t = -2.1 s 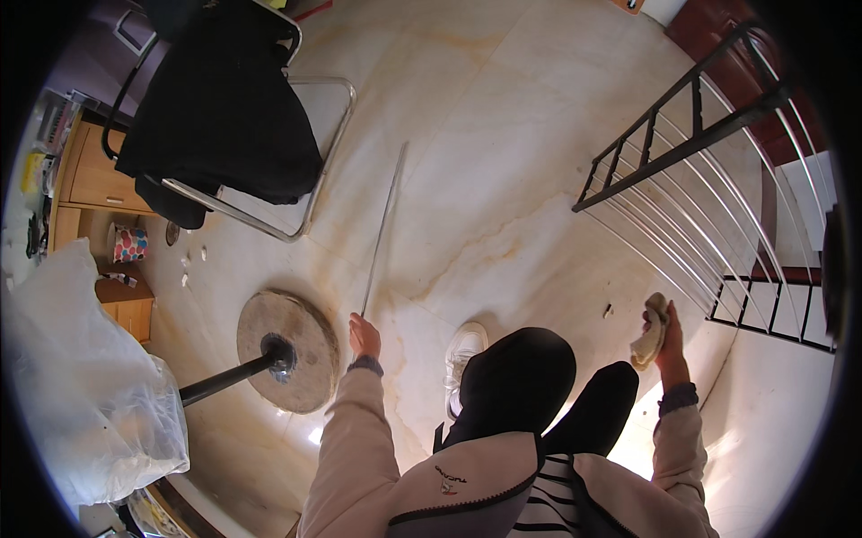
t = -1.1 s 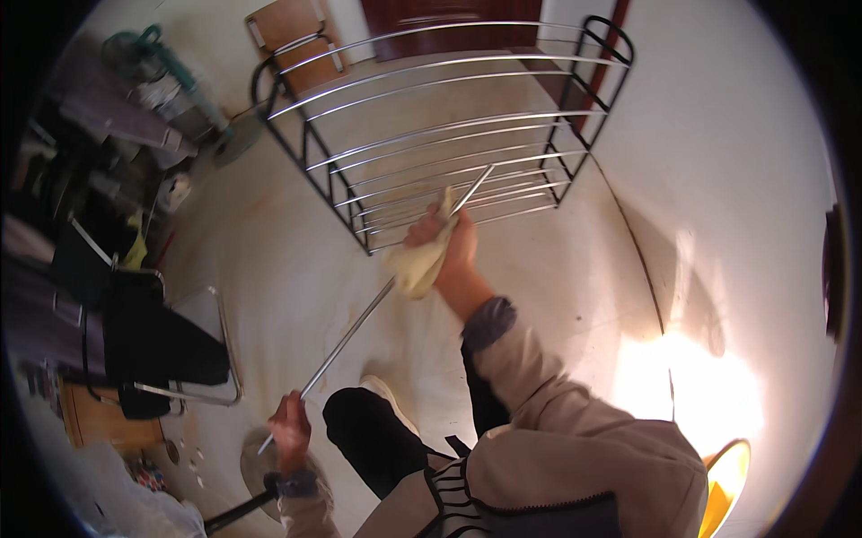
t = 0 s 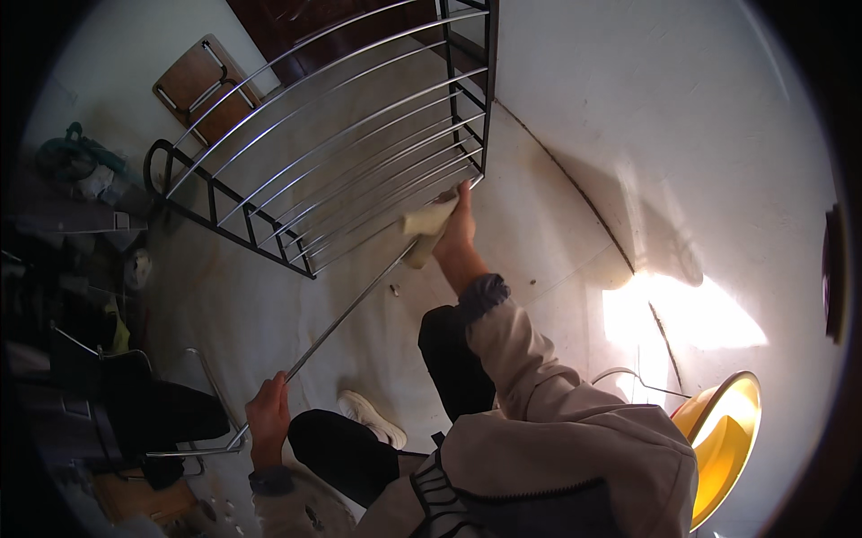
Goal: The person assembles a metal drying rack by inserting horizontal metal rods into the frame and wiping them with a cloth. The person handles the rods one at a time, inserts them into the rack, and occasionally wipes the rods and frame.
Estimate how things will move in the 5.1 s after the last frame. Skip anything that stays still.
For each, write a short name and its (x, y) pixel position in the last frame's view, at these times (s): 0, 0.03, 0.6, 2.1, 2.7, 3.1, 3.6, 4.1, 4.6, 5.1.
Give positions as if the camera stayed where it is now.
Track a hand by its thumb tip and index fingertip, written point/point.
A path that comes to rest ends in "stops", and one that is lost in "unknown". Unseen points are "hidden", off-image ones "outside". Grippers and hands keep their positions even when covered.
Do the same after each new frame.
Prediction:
silver metal rod: (357, 303) (357, 305) (361, 316) (366, 309) (373, 312) (365, 315) (361, 306) (295, 122) (323, 318) (277, 252)
beige cloth: (427, 226) (434, 220) (451, 225) (456, 225) (478, 212) (487, 208) (449, 226) (370, 210) (423, 236) (485, 212)
left hand: (287, 388)/(284, 375) (286, 389)/(284, 375) (283, 400)/(280, 390) (305, 381)/(300, 379) (295, 392)/(292, 389) (298, 395)/(296, 394) (309, 365)/(308, 363) (288, 319)/(277, 296) (281, 365)/(269, 366) (238, 380)/(231, 373)
right hand: (469, 181)/(444, 191) (471, 180)/(445, 190) (486, 188)/(470, 199) (487, 182)/(469, 194) (520, 182)/(496, 182) (519, 196)/(497, 186) (479, 176)/(456, 185) (346, 214)/(356, 203) (404, 265)/(400, 244) (505, 175)/(494, 185)

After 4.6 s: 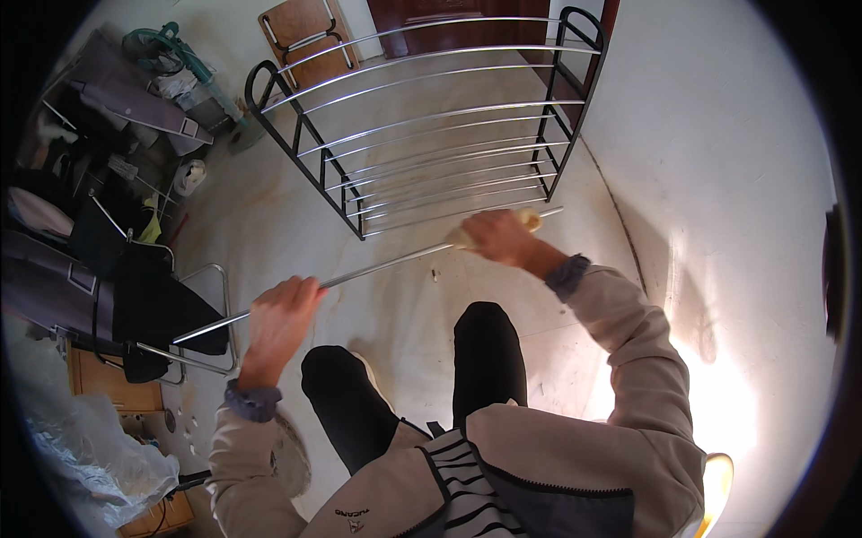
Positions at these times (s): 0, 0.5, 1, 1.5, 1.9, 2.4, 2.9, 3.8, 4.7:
silver metal rod: (376, 268) (355, 195) (418, 260) (323, 276) (376, 263) (385, 268) (318, 201) (433, 231) (381, 277)
beige cloth: (488, 229) (543, 231) (464, 252) (598, 207) (399, 265) (426, 275) (571, 239) (419, 239) (455, 200)
left hand: (320, 296)/(310, 292) (273, 296)/(268, 287) (383, 288)/(373, 287) (266, 314)/(261, 305) (363, 274)/(359, 266) (361, 283)/(355, 276) (253, 282)/(250, 273) (376, 271)/(372, 267) (333, 298)/(330, 289)
right hand: (461, 249)/(465, 229) (571, 203)/(558, 209) (499, 199)/(478, 216) (633, 193)/(614, 183) (409, 272)/(404, 249) (420, 282)/(430, 260) (588, 208)/(577, 213) (445, 205)/(427, 209) (456, 207)/(463, 195)

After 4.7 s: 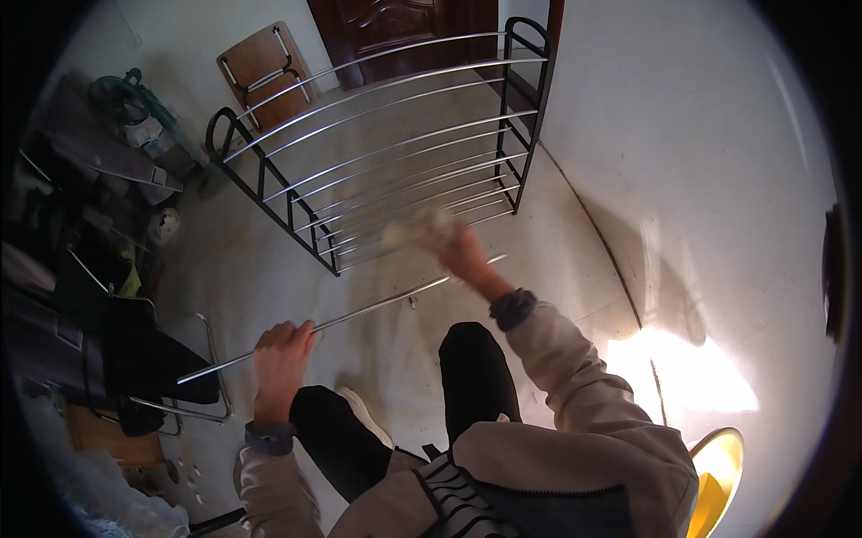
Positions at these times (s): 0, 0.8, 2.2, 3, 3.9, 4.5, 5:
silver metal rod: (354, 313) (382, 277) (330, 289) (387, 265) (350, 273) (421, 159) (378, 235)
beige cloth: (418, 229) (451, 284) (440, 216) (425, 239) (522, 188) (418, 190) (468, 241)
left hand: (311, 339)/(306, 331) (298, 270)/(323, 260) (403, 241)/(386, 188) (383, 276)/(372, 279) (344, 284)/(335, 287) (357, 230)/(354, 214) (216, 232)/(235, 237)
right hand: (419, 236)/(425, 223) (441, 297)/(438, 280) (428, 197)/(433, 192) (457, 191)/(439, 210) (542, 165)/(525, 169) (399, 184)/(400, 183) (471, 246)/(463, 231)

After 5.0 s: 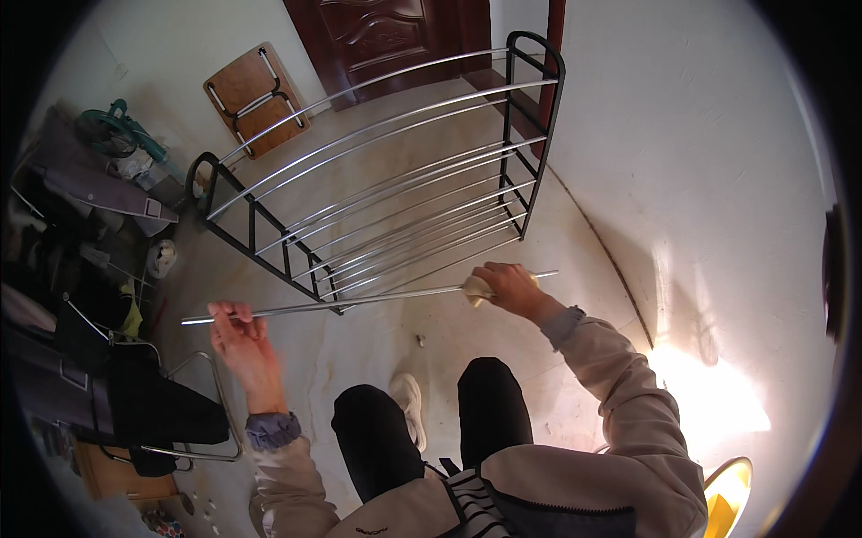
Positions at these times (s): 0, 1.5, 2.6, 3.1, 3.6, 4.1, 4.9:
silver metal rod: (384, 297) (434, 250) (420, 227) (411, 229) (411, 225) (419, 233) (391, 215)
beige cloth: (478, 288) (519, 254) (473, 216) (476, 210) (494, 206) (485, 201) (461, 202)
left hand: (209, 307)/(230, 311) (368, 247)/(384, 246) (354, 248)/(366, 246) (354, 241)/(367, 241) (365, 227)/(376, 229) (346, 253)/(359, 253) (282, 269)/(285, 268)
right hand: (482, 293)/(473, 277) (529, 225)/(521, 226) (467, 196)/(469, 205) (470, 190)/(470, 201) (488, 180)/(485, 190) (477, 175)/(474, 182) (455, 178)/(454, 184)

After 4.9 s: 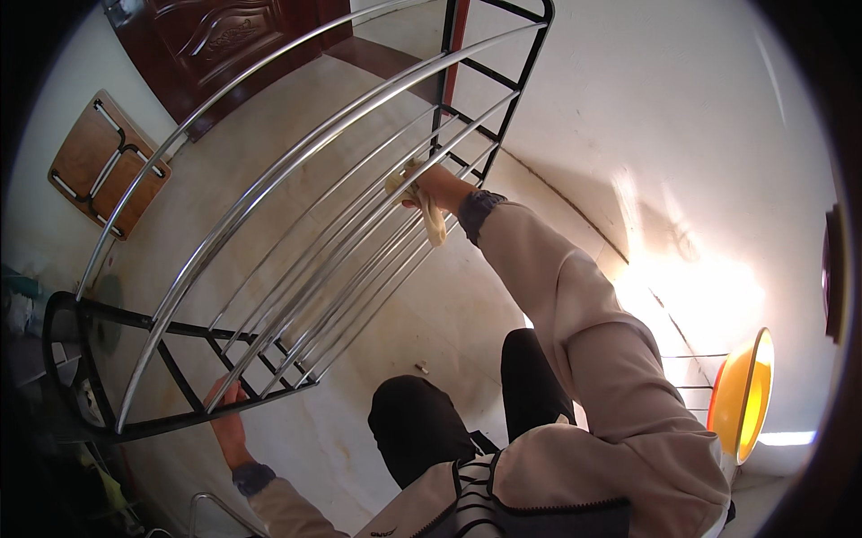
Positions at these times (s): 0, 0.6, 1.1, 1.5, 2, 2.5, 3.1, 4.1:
silver metal rod: (333, 247) (334, 241) (335, 236) (336, 235) (329, 278) (318, 289) (327, 212) (327, 212)
beige cloth: (416, 198) (420, 195) (420, 196) (423, 195) (398, 209) (347, 261) (425, 253) (626, 487)
left hand: (234, 383)/(234, 378) (241, 375)/(238, 370) (239, 375)/(236, 368) (239, 374)/(237, 366) (250, 368)/(230, 363) (229, 374)/(242, 370) (283, 420)/(293, 417) (544, 464)/(533, 451)
right hand: (400, 170)/(397, 177) (403, 166)/(401, 174) (404, 168)/(401, 176) (405, 170)/(403, 177) (390, 209)/(392, 202) (349, 260)/(344, 251) (404, 246)/(404, 249) (634, 463)/(604, 465)

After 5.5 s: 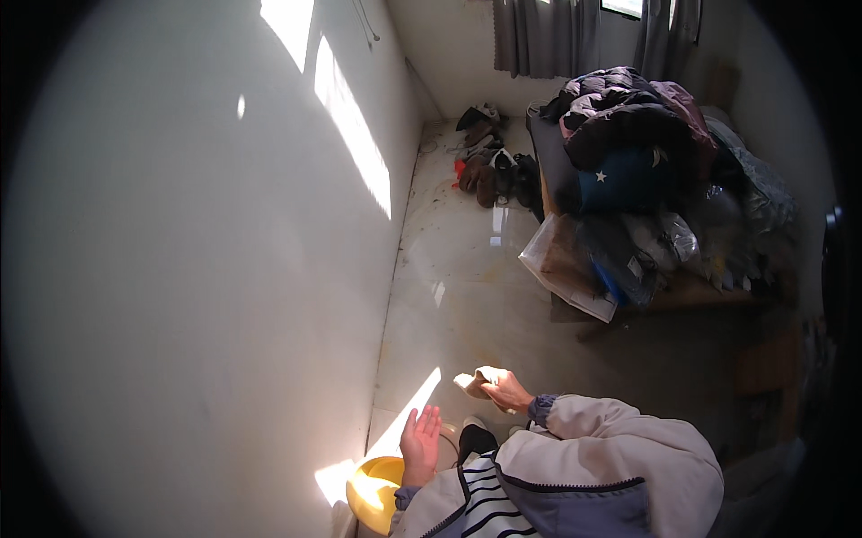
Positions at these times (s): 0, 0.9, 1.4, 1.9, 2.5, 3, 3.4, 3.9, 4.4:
beige cloth: (473, 385) (437, 190) (438, 138) (462, 110) (477, 99) (463, 91) stops
left hand: (413, 412)/(420, 405) (408, 189)/(416, 193) (408, 128)/(414, 133) (419, 100)/(422, 104) (427, 89)/(430, 93) (410, 87)/(410, 89) (409, 75)/(406, 76) (411, 72)/(410, 74) (425, 70)/(427, 71)
right hand: (480, 388)/(475, 381) (440, 194)/(440, 191) (442, 138)/(442, 137) (463, 107)/(465, 112) (477, 95)/(479, 102) (464, 89)/(464, 94) stops

